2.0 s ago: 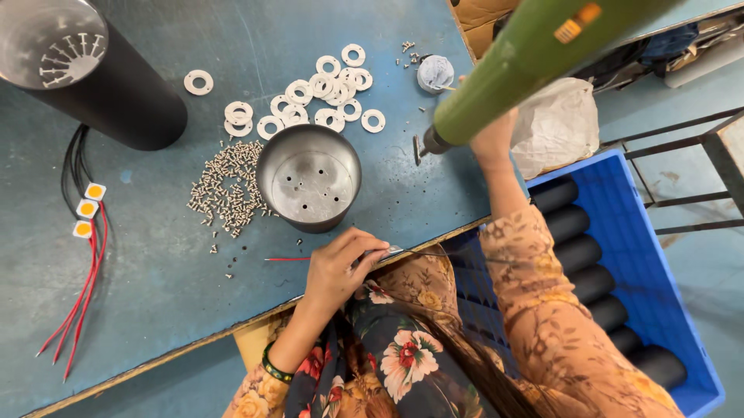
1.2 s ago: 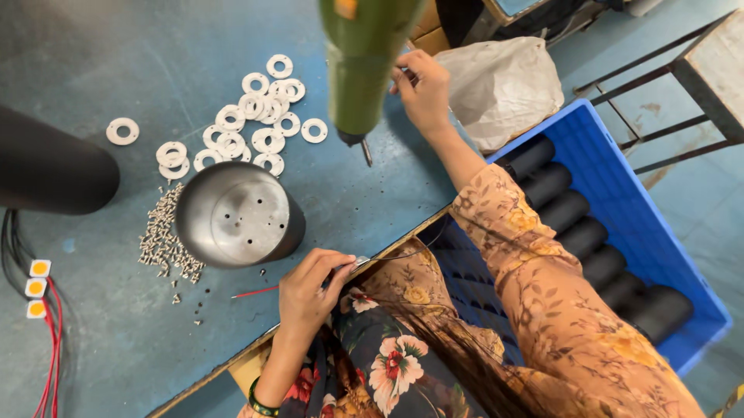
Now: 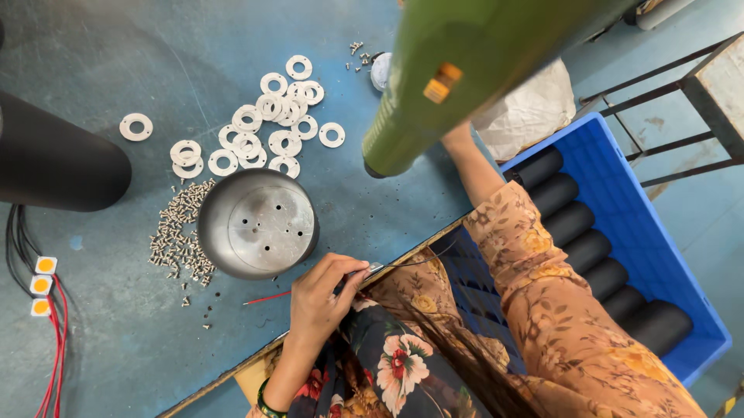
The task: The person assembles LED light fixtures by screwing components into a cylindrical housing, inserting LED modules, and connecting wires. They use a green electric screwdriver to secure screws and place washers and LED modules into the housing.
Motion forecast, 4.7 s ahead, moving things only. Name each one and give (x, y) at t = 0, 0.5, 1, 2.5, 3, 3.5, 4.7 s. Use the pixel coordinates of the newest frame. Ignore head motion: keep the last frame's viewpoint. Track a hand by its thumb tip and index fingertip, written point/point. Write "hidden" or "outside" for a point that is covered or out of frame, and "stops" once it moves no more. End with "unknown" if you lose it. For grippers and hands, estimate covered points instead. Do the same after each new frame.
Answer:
LED module with red and black wires: (374, 267) (371, 269) (369, 270) (369, 267) (356, 271) (310, 278) (309, 281)
thin paste applicator stick: hidden hidden (408, 74) hidden (431, 166) (340, 264) (328, 271)
left hand: (363, 271)/(359, 265) (362, 273)/(357, 266) (359, 273)/(355, 266) (359, 270)/(355, 264) (347, 279)/(338, 279) (306, 289)/(294, 295) (308, 287)/(294, 302)
right hand: (414, 88)/(418, 70) (420, 81)/(421, 69) (420, 65)/(422, 67) (445, 63)/(449, 47) (464, 165)/(459, 160) (362, 250)/(358, 249) (346, 265)/(338, 263)

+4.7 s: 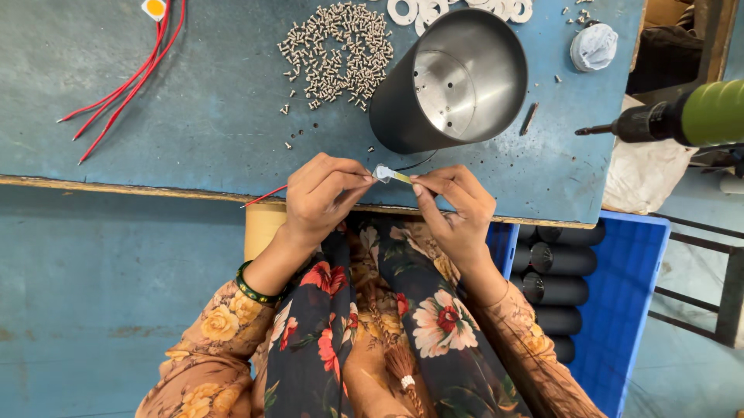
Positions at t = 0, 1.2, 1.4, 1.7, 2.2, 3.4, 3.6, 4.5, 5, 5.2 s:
LED module with red and black wires: (382, 173) (386, 173) (386, 175) (386, 178) (383, 177) (385, 176) (387, 176) (376, 182) (354, 186) (345, 187)
thin paste applicator stick: (401, 178) (406, 181) (409, 186) (409, 183) (413, 183) (409, 182) (415, 178) (494, 149) hidden hidden
left hand: (375, 178)/(360, 181) (372, 179)/(365, 179) (372, 179)/(365, 180) (374, 183)/(365, 185) (373, 183)/(362, 186) (373, 183)/(366, 180) (376, 181)/(367, 180) (364, 185)/(358, 182) (342, 188)/(333, 183) (333, 188)/(325, 181)
right hand: (418, 185)/(417, 177) (423, 190)/(428, 187) (429, 190)/(432, 185) (434, 184)/(429, 174) (441, 186)/(437, 176) (434, 186)/(432, 185) (441, 181)/(440, 179) (524, 156)/(521, 150) (608, 82)/(610, 79) (604, 76)/(606, 75)

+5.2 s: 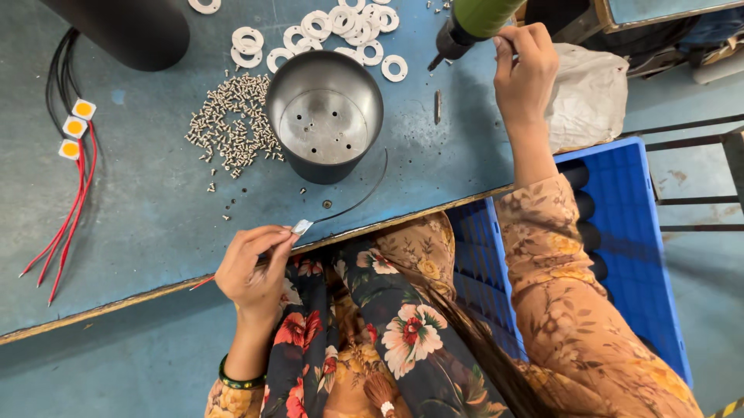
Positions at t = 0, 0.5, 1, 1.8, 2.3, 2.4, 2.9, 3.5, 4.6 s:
LED module with red and black wires: (302, 228) (307, 230) (346, 217) (357, 210) (356, 212) (356, 208) (335, 204) (321, 33) (366, 86)
left hand: (293, 232)/(281, 230) (296, 233)/(284, 232) (330, 226)/(315, 215) (308, 227)/(308, 214) (311, 219)/(323, 224) (312, 215)/(326, 218) (257, 230)/(266, 207) (276, 89)/(272, 70) (316, 129)/(312, 122)
right hand: (500, 36)/(501, 35) (503, 57)/(512, 46) (377, 207)/(370, 192) (405, 213)/(399, 225) (383, 218)/(377, 235) (379, 217)/(371, 232) (413, 183)/(401, 173) (385, 35)/(376, 19) (380, 120)/(380, 108)

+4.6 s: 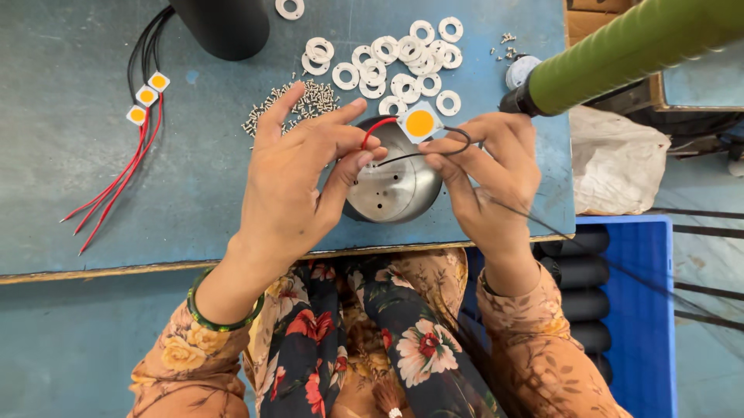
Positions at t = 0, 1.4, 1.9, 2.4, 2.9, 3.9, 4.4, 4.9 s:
LED module with red and black wires: (420, 122) (369, 136) (354, 123) (325, 147) (396, 145) (411, 144) (383, 155) (376, 150)
left hand: (364, 151)/(364, 145) (357, 170)/(349, 140) (354, 148)/(352, 105) (326, 167)/(328, 123) (398, 171)/(390, 137) (403, 164)/(420, 139) (380, 178)/(386, 142) (375, 174)/(380, 137)
right hand: (424, 154)/(428, 144) (401, 180)/(406, 172) (388, 187)/(399, 181) (374, 190)/(379, 166) (419, 161)/(436, 145) (423, 174)/(437, 155) (425, 172)/(429, 158) (414, 173)/(420, 161)

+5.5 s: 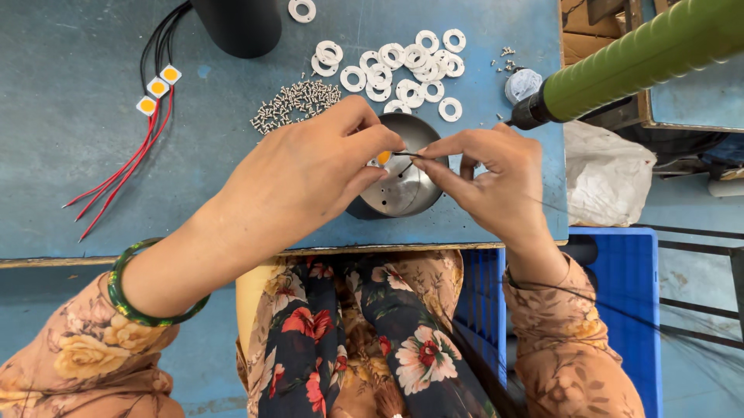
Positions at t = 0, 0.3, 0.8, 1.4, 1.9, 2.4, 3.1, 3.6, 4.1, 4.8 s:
LED module with red and black wires: (382, 157) (386, 162) (413, 166) (421, 230) hidden hidden hidden hidden hidden hidden
black cylindrical housing: (396, 170) (396, 170) (399, 171) (403, 245) (393, 269) (380, 313) (386, 277) (387, 279) (377, 284) (383, 279)
left hand: (386, 177)/(389, 147) (383, 177)/(380, 155) (390, 174)/(396, 153) (354, 261)/(399, 221) (340, 307)/(360, 279) (349, 327)/(375, 285) (387, 297)/(396, 270) (370, 298)/(386, 274) (364, 300)/(370, 286) (362, 286)/(368, 270)
right hand: (417, 163)/(427, 157) (416, 180)/(420, 155) (369, 235)/(409, 142) (379, 284)/(404, 187) (372, 278)/(375, 198) (366, 331)/(384, 244) (375, 306)/(408, 234) (372, 305)/(400, 227) (365, 308)/(385, 229) (370, 302)/(379, 226)

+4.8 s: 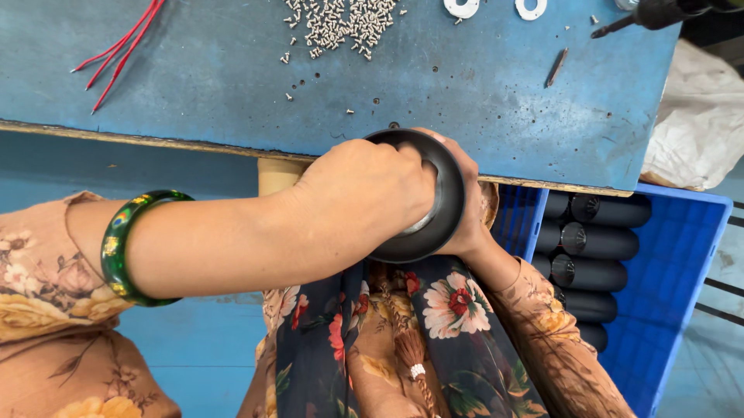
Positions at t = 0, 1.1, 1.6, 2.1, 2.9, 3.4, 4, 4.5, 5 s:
LED module with red and black wires: hidden hidden hidden (415, 185) (421, 180) (414, 187) (404, 196) (411, 209) (414, 205)
black cylindrical housing: (406, 196) (415, 201) (426, 195) (410, 204) (422, 202) (428, 204) (415, 214) (415, 230) (418, 228)
left hand: (380, 204)/(390, 187) (403, 212)/(404, 207) (395, 215)/(404, 199) (347, 235)/(374, 195) (372, 208)/(375, 189) (381, 208)/(388, 181) (340, 224)/(356, 195) (344, 250)/(344, 229) (350, 249)/(355, 225)
right hand: (387, 224)/(409, 140) (396, 220)/(417, 138) (411, 212)/(429, 135) (400, 216)/(444, 142) (432, 164)/(419, 135) (436, 170)/(425, 132) (419, 189)/(428, 142) (425, 187)/(421, 155) (433, 173)/(414, 154)

